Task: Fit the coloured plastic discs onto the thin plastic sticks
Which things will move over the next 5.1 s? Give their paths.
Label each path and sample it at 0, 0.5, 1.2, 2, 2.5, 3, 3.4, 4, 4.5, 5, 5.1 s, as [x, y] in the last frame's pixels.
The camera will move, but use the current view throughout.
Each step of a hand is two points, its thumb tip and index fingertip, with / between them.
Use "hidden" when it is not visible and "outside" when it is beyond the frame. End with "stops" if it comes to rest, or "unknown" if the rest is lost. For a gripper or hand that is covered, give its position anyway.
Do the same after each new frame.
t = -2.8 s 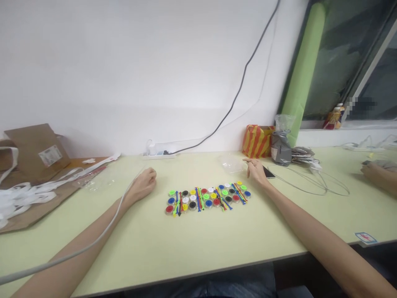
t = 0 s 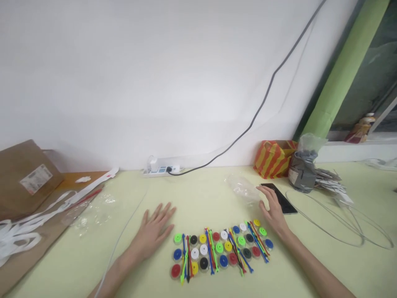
green plastic disc: [178, 238] [178, 238] [178, 238] [178, 238] [178, 238] [178, 238] [178, 238] [172, 221] [179, 213] stops
left hand: [173, 225]/[176, 208] [169, 224]/[174, 208] [165, 226]/[173, 207] [165, 225]/[173, 207] [165, 224]/[173, 208] [166, 225]/[173, 212] [174, 236]/[182, 223] [175, 220]/[171, 216] [184, 214]/[183, 210] stops
right hand: [261, 202]/[256, 192] [259, 209]/[261, 216] [257, 211]/[260, 219] [257, 211]/[258, 220] [258, 210]/[258, 217] [269, 208]/[265, 213] [276, 221]/[269, 224] [267, 221]/[260, 216] [193, 237]/[192, 238] [286, 203]/[283, 197] [285, 203]/[281, 200]

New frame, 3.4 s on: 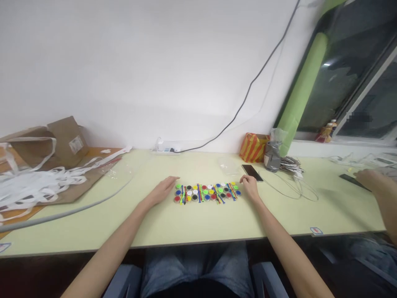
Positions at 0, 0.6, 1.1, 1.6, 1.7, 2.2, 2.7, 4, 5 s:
green plastic disc: [178, 186] [174, 176] [179, 172] [179, 172] [180, 173] [180, 173] [178, 173] hidden [182, 173]
green plastic stick: [183, 195] [183, 195] [183, 195] [183, 195] [183, 195] [183, 195] [183, 195] hidden [197, 172]
red plastic stick: [185, 195] [185, 195] [185, 195] [185, 195] [185, 195] [185, 195] [185, 195] hidden [195, 182]
left hand: [175, 185]/[180, 181] [176, 176]/[173, 175] [182, 173]/[181, 171] [182, 172]/[182, 172] [182, 173]/[182, 172] [183, 173]/[183, 173] [179, 175]/[182, 172] [178, 172]/[182, 170] [187, 173]/[185, 173]
right hand: [244, 182]/[240, 186] [236, 178]/[232, 175] [188, 186]/[187, 187] [255, 175]/[255, 173] [254, 175]/[253, 175] [254, 176]/[251, 172] [203, 176]/[200, 176] [184, 196]/[181, 197] [196, 173]/[197, 173]

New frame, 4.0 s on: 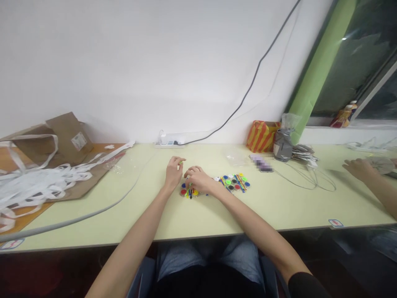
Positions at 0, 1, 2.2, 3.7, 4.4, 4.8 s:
green plastic disc: hidden [186, 164] [199, 166] [197, 167] [183, 162] [177, 164]
green plastic stick: hidden [202, 163] [197, 168] [195, 169] [184, 163] [178, 166]
left hand: [182, 163]/[187, 161] [191, 165]/[190, 165] [202, 172]/[203, 163] [200, 169]/[201, 167] [186, 163]/[185, 161] [181, 165]/[180, 163]
right hand: [190, 188]/[187, 189] [201, 164]/[202, 164] [200, 167]/[201, 168] [200, 167]/[201, 167] [210, 171]/[205, 163] [208, 173]/[203, 164]

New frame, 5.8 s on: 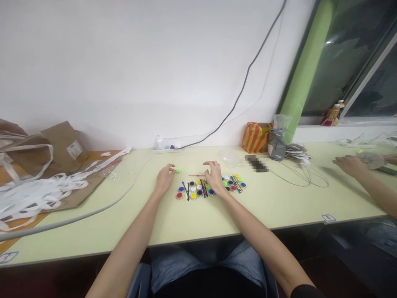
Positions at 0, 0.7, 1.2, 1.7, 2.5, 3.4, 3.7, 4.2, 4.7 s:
red plastic stick: [197, 175] [197, 173] [199, 168] [198, 170] [197, 166] [197, 163] [197, 164] [195, 167] [193, 166]
red plastic disc: [179, 195] [179, 195] [179, 195] [179, 195] [178, 179] [196, 168] stops
left hand: [175, 171]/[176, 168] [180, 179]/[179, 180] [185, 187]/[176, 187] [185, 185]/[173, 187] [181, 183]/[177, 181] [201, 170]/[199, 171] [201, 170]/[199, 172] stops
right hand: [208, 172]/[203, 166] [201, 174]/[202, 181] [204, 173]/[201, 174] [204, 174]/[200, 176] [201, 170]/[199, 171] [202, 167]/[201, 167] [201, 166]/[202, 168] stops

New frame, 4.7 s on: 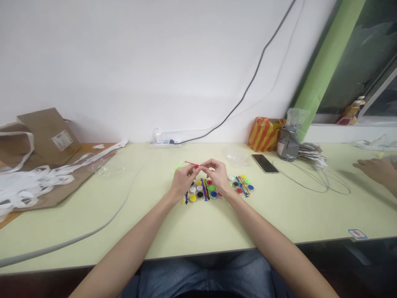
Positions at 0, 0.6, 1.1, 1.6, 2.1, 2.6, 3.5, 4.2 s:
red plastic stick: [193, 164] [194, 165] [197, 166] [198, 166] [197, 165] [188, 161] [184, 170] [184, 166]
red plastic disc: [196, 166] [195, 166] [195, 167] [196, 166] [196, 165] [186, 161] [182, 172] [182, 169]
left hand: [201, 167]/[199, 173] [201, 168]/[199, 171] [201, 168]/[202, 166] [199, 167]/[202, 165] [191, 164]/[193, 167] [179, 164]/[182, 167] [178, 171]/[181, 172] [176, 173]/[183, 174]
right hand: [200, 166]/[201, 168] [200, 168]/[202, 170] [201, 167]/[202, 170] [204, 167]/[203, 168] [203, 168]/[201, 169] [213, 166]/[209, 156] [219, 166]/[212, 167] [218, 167]/[211, 169]

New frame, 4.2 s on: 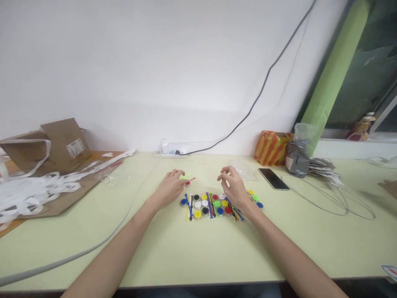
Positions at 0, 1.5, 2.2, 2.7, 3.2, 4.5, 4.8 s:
blue plastic disc: [184, 201] [183, 193] hidden hidden [181, 188] [196, 184] [196, 183]
blue plastic stick: [188, 204] [188, 204] [188, 204] [189, 207] [188, 205] [194, 185] [194, 184]
left hand: [182, 184]/[189, 186] [185, 201]/[182, 199] [184, 192]/[185, 192] [186, 194]/[183, 196] [185, 191]/[180, 189] [204, 191]/[201, 184] [203, 186]/[200, 182]
right hand: [225, 181]/[218, 183] [200, 196]/[198, 195] [191, 201]/[189, 203] [190, 200]/[187, 203] [188, 198]/[187, 201] [201, 183]/[199, 185] [202, 182]/[198, 183]

